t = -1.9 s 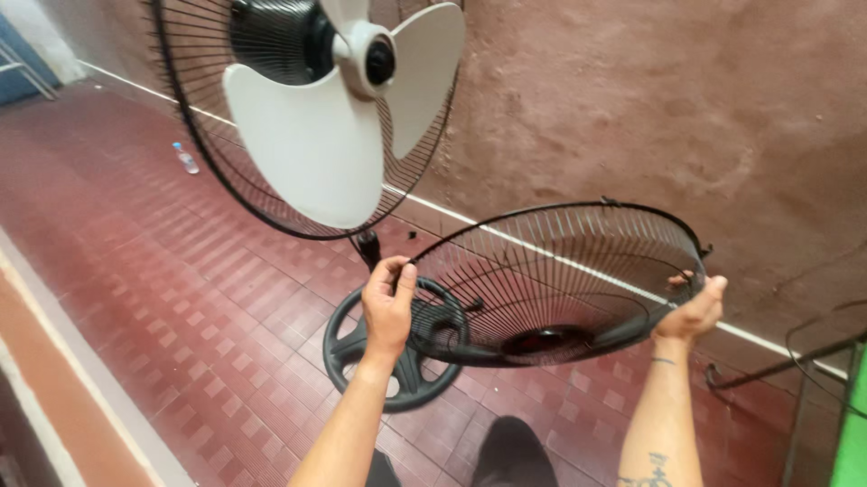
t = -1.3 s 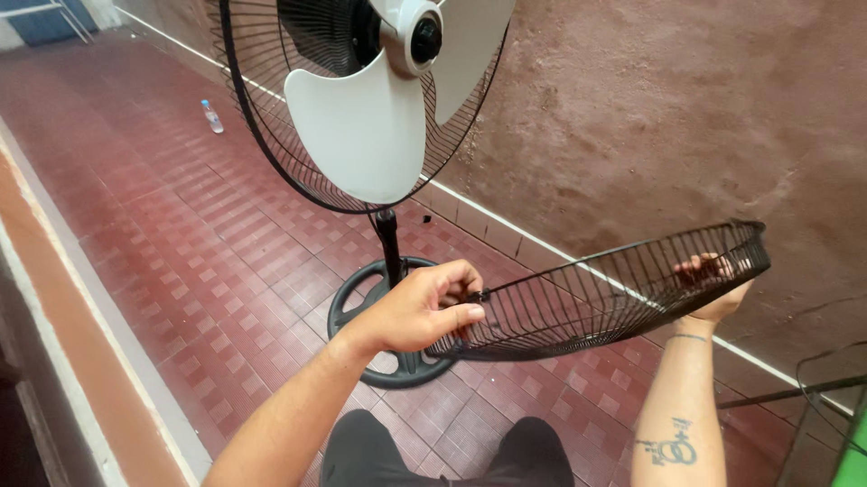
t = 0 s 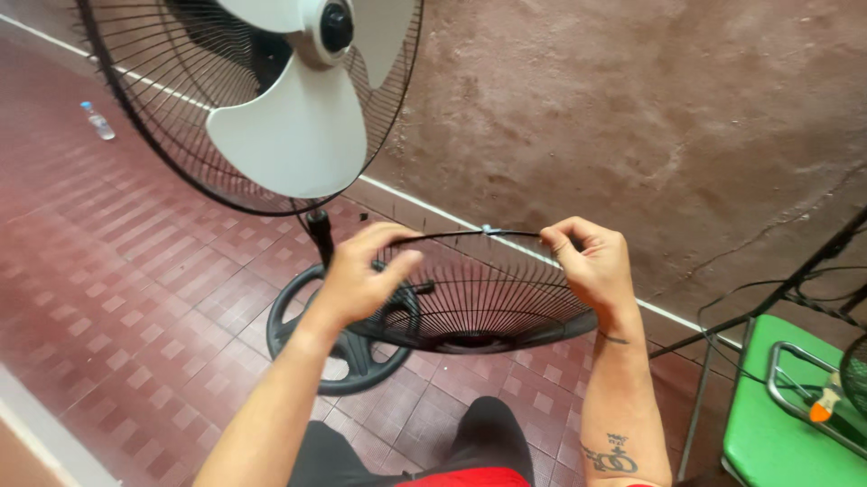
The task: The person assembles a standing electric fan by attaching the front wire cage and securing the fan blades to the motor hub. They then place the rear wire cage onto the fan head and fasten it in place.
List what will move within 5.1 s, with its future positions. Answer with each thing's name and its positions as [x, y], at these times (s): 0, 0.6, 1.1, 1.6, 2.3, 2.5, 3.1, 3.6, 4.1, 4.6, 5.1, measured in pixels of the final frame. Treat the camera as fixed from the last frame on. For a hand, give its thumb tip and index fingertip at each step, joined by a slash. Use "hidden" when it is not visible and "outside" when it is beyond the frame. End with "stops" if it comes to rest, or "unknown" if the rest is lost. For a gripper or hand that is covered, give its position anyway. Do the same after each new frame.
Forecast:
large black wire fan grille: [481, 295] [503, 304] [507, 270] [502, 306] [505, 291] [498, 275] [509, 283] [494, 281] [520, 290] [534, 269] [543, 243]
left hand: [412, 257]/[408, 236] [478, 296]/[468, 260] [461, 286]/[455, 272] [453, 257]/[444, 262] [464, 258]/[455, 229] [479, 242]/[470, 261] [433, 228]/[421, 260] [430, 233]/[413, 262] [410, 221]/[401, 267] [484, 237]/[463, 238] [386, 218]/[382, 256]
right hand: [548, 232]/[545, 237] [499, 256]/[518, 260] [473, 267]/[508, 278] [568, 222]/[578, 216] [532, 235]/[547, 261] [479, 243]/[490, 252] [519, 221]/[529, 217] [518, 230]/[525, 229] [617, 196]/[629, 187] [639, 209]/[633, 218] [736, 204]/[739, 186]

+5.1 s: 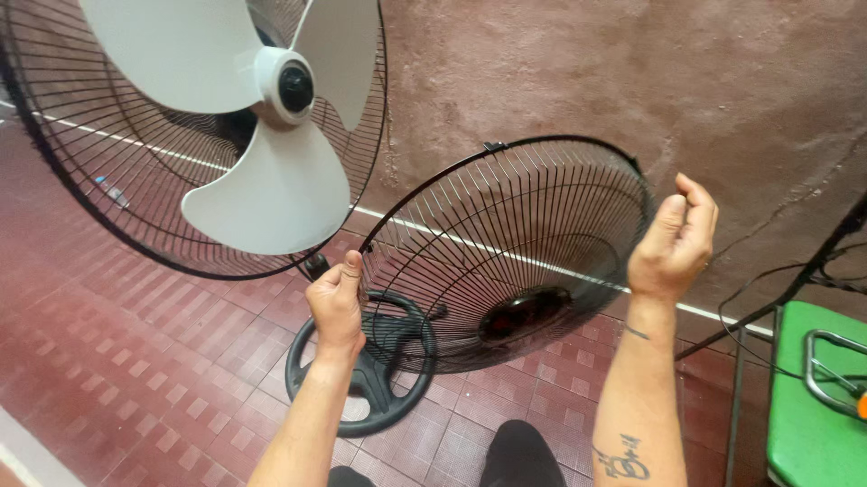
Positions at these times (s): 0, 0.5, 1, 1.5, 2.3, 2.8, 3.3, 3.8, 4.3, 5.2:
large black wire fan grille: [504, 257] [529, 214] [557, 215] [567, 244] [535, 253] [525, 261] [534, 246] [513, 280] [513, 220] [343, 221]
left hand: [352, 253]/[355, 290] [336, 253]/[357, 269] [391, 232]/[372, 195] [410, 283]/[390, 243] [422, 292]/[410, 236] [439, 305]/[417, 269] [489, 291]/[460, 242] [453, 286]/[432, 277] [386, 227]/[372, 237] [236, 264]/[75, 152]
right hand: [682, 195]/[684, 176] [742, 194]/[694, 189] [756, 204]/[720, 224] [758, 182]/[735, 209] [634, 171]/[650, 194] [575, 197]/[609, 201] [508, 213]/[538, 194] [591, 138]/[574, 140] [681, 193]/[680, 151] [463, 129]/[435, 141]

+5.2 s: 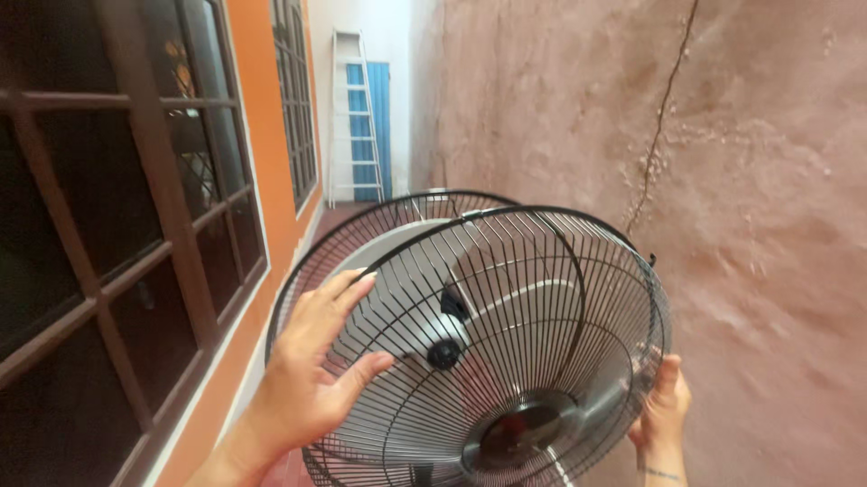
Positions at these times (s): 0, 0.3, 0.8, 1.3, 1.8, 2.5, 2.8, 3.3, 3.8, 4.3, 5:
large black wire fan grille: [494, 372] [491, 345] [478, 335] [474, 324] [466, 326] [457, 322] [455, 320] [447, 324] [435, 295] [432, 294] [428, 299]
left hand: [392, 361]/[369, 277] [392, 309]/[375, 242] [401, 286]/[386, 224] [399, 263]/[389, 205] [394, 250]/[388, 198] [406, 256]/[404, 201] [394, 269]/[377, 208] [318, 306]/[292, 287] [318, 253]/[312, 237] [320, 264]/[308, 243] [324, 268]/[312, 248]
right hand: [681, 363]/[646, 356] [666, 357]/[636, 351] [629, 346]/[602, 343] [621, 341]/[596, 337] [617, 354]/[595, 354] [597, 353]/[581, 348] [590, 351]/[579, 350] [608, 370]/[585, 358] [579, 390]/[590, 376] [556, 342]/[614, 305] [550, 355]/[607, 308]

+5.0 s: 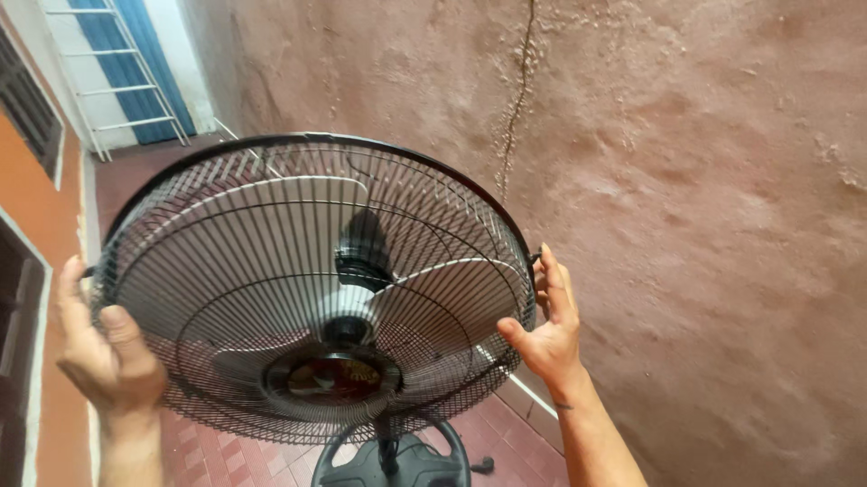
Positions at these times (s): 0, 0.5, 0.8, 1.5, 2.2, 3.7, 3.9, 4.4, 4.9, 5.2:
large black wire fan grille: [322, 300] [318, 295] [348, 307] [333, 280] [314, 281] hidden hidden hidden hidden hidden
left hand: [113, 308]/[75, 264] [110, 318]/[90, 273] [115, 323]/[98, 283] [135, 428]/[147, 410] [135, 445]/[154, 404] outside outside unknown
right hand: [495, 325]/[544, 249] [500, 320]/[541, 244] [519, 334]/[562, 256] [511, 382]/[521, 340] [495, 384]/[502, 350] outside outside unknown

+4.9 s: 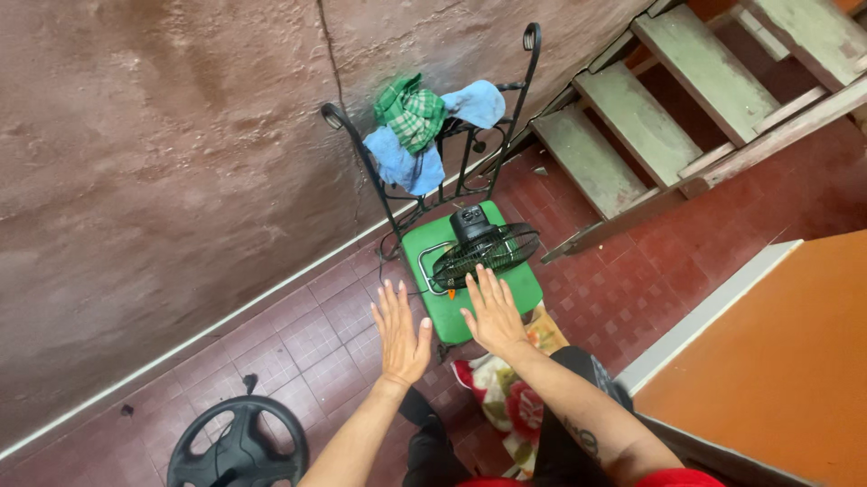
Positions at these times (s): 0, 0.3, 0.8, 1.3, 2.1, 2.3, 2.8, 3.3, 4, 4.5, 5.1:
orange-tipped paintbrush: [451, 289] [451, 289] [451, 289] [451, 289] [451, 289] [451, 289] [451, 289] [451, 289] [433, 262] [448, 267] [453, 275]
black-handled screwdriver: hidden hidden hidden hidden [462, 252] [462, 252] [462, 252] [462, 252] [468, 253] [487, 248] [517, 242]
left hand: [428, 318]/[399, 283] [452, 295]/[417, 266] [469, 304]/[438, 291] [474, 289]/[458, 279] [468, 282]/[455, 268] [472, 286]/[460, 272] [477, 296]/[470, 283] [476, 298]/[472, 287] [463, 295]/[459, 288] stops
right hand: [463, 310]/[471, 274] [478, 303]/[474, 268] [503, 301]/[494, 276] [499, 288]/[492, 269] [491, 281]/[484, 265] [491, 285]/[485, 270] [499, 293]/[496, 281] [474, 278]/[481, 266] [487, 269]/[487, 260] [514, 255]/[509, 249] [538, 241]/[534, 233]

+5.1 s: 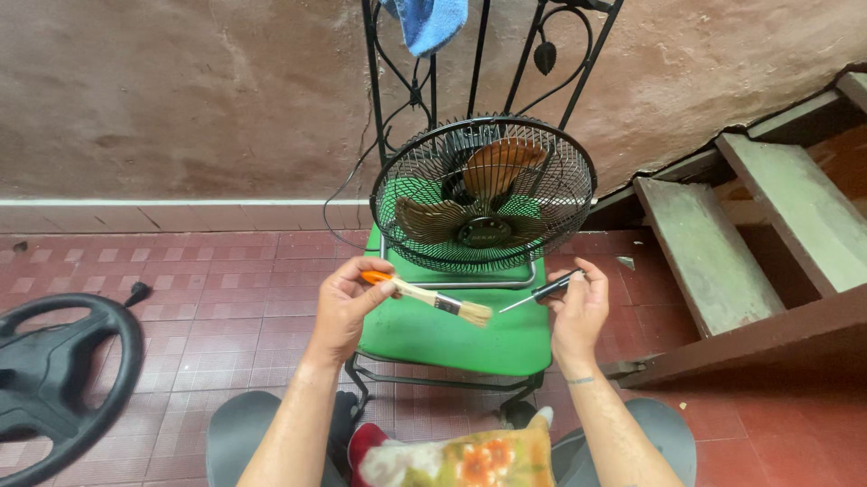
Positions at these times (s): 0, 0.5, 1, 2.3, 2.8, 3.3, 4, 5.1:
orange-tipped paintbrush: [427, 296] [333, 252] [336, 191] [341, 214] [368, 267] [383, 273] [396, 276] [395, 268]
black-handled screwdriver: [542, 291] [586, 286] hidden hidden [552, 273] [539, 292] [516, 299] [512, 304]
left hand: [390, 284]/[389, 267] [342, 221]/[336, 204] [380, 190]/[369, 185] [385, 222]/[372, 189] [396, 242]/[389, 223] [416, 256]/[409, 233] [430, 263]/[415, 247] [423, 254]/[403, 225]
right hand: [577, 274]/[576, 260] [603, 221]/[604, 218] [594, 153]/[590, 174] [620, 203]/[579, 203] [550, 232]/[543, 245] [521, 260]/[502, 272] [494, 268]/[479, 277] [509, 265]/[487, 269]

